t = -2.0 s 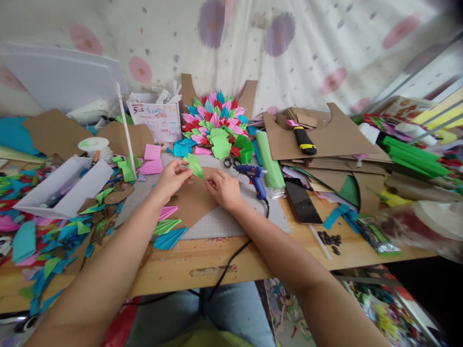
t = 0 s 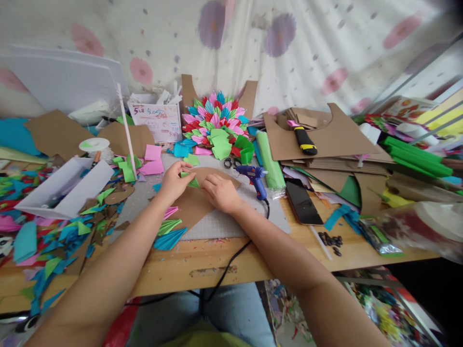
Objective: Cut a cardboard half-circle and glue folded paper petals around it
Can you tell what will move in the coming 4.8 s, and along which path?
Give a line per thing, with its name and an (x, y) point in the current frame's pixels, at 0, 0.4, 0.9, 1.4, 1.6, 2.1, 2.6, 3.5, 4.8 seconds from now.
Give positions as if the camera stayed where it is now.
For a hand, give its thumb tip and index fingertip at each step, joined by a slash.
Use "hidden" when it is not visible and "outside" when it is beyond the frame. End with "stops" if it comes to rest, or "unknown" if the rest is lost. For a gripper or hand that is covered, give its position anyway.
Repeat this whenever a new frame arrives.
green pleated paper petal: (192, 181) (197, 171) (198, 170) (203, 174) (202, 173) (178, 182) (177, 183) (176, 179) (163, 173)
blue hot glue gun: (255, 176) (255, 176) (255, 176) (255, 176) (255, 176) (255, 176) (255, 176) (255, 176) (210, 171)
left hand: (196, 173)/(192, 168) (197, 172)/(190, 166) (189, 172)/(185, 163) (170, 169)/(169, 169) (170, 172)/(168, 172) (170, 176)/(171, 171) (173, 177)/(176, 175) (180, 183)/(182, 183) (170, 173)/(170, 173)
right hand: (201, 189)/(202, 190) (207, 184)/(208, 184) (209, 181)/(210, 183) (214, 182)/(214, 184) (214, 181)/(213, 183) (188, 186)/(188, 187) (187, 186)/(186, 188) (188, 182)/(188, 185) (210, 179)/(215, 178)

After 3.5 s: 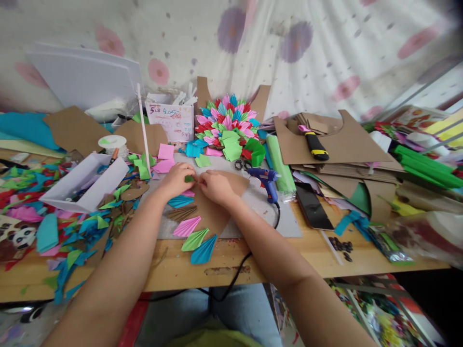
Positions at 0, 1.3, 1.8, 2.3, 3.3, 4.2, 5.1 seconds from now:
green pleated paper petal: (190, 178) (177, 171) (179, 171) (178, 172) (179, 173) (183, 173) (191, 178)
blue hot glue gun: (265, 179) (225, 171) (216, 178) (216, 178) (216, 178) (265, 174) (267, 178)
left hand: (193, 182)/(195, 182) (184, 172)/(183, 172) (185, 173)/(185, 173) (184, 173)/(184, 173) (186, 173)/(185, 173) (189, 174)/(189, 175) (192, 179)/(196, 179)
right hand: (202, 182)/(200, 184) (225, 179)/(228, 179) (211, 186)/(220, 184) (210, 185)/(219, 183) (210, 186)/(219, 184) (258, 177)/(265, 178) (202, 180)/(200, 180)

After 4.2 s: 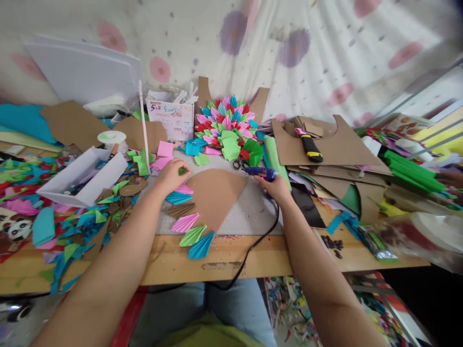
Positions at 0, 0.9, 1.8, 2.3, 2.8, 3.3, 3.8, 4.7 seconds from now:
green pleated paper petal: (182, 171) (190, 175) (190, 180) stops
right hand: (256, 176)/(262, 178) (201, 178)/(199, 178) (199, 183)/(199, 183) stops

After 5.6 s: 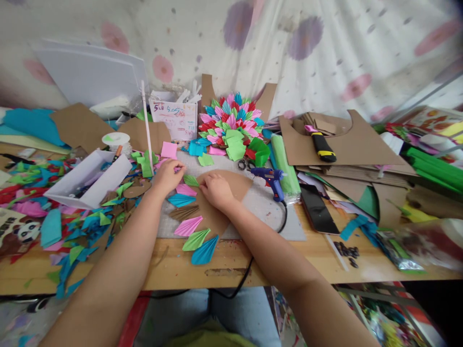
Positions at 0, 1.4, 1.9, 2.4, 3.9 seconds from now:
left hand: (185, 168)/(185, 169) (196, 177)/(197, 172) (195, 177)/(194, 169) (188, 170)/(190, 166) (174, 166)/(172, 167)
right hand: (202, 185)/(203, 185) (203, 186)/(203, 186) (208, 178)/(209, 179) (209, 177)/(210, 178) (222, 162)/(226, 170)

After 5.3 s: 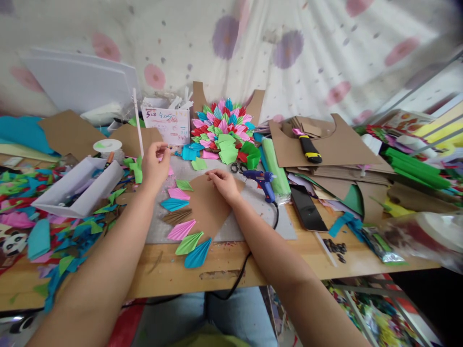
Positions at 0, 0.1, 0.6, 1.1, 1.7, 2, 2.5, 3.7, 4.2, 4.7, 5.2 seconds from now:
cardboard half-circle with petals: (208, 204) (208, 204) (207, 204) (196, 199) (199, 201) stops
small brown paper piece: hidden hidden hidden hidden hidden hidden (215, 145) (203, 185) stops
left hand: (169, 151)/(169, 147) (173, 153)/(173, 150) (162, 171)/(163, 167) (158, 171)/(160, 168) (158, 172)/(160, 166) (157, 173)/(159, 166) (158, 173)/(161, 165) (199, 193)/(200, 194) (197, 191)/(199, 192) stops
right hand: (210, 173)/(206, 176) (211, 174)/(208, 176) (214, 198)/(214, 178) (201, 199)/(204, 179) (217, 164)/(215, 161) (217, 160)/(212, 154) (224, 148)/(220, 144) (208, 192)/(207, 193) (209, 190)/(206, 192) stops

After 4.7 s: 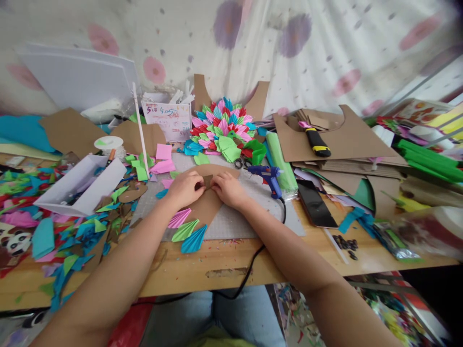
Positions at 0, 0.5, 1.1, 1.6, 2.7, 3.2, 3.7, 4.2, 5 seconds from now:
small brown paper piece: (208, 181) (207, 181) (207, 181) (207, 183) (207, 183) (206, 184) (206, 184) (203, 178) (200, 164)
left hand: (202, 187)/(203, 189) (200, 185)/(203, 186) (201, 185)/(203, 187) (200, 184)/(202, 187) (200, 183)/(203, 185) (200, 183)/(205, 181) (201, 179)/(201, 178) (142, 192)/(140, 186) (199, 160)/(195, 152)
right hand: (214, 186)/(210, 187) (212, 186)/(210, 184) (213, 184)/(209, 185) (213, 183)/(209, 185) (214, 183)/(210, 184) (214, 184)/(210, 184) (213, 183)/(211, 184) (211, 179)/(215, 173) (207, 172)/(206, 172)

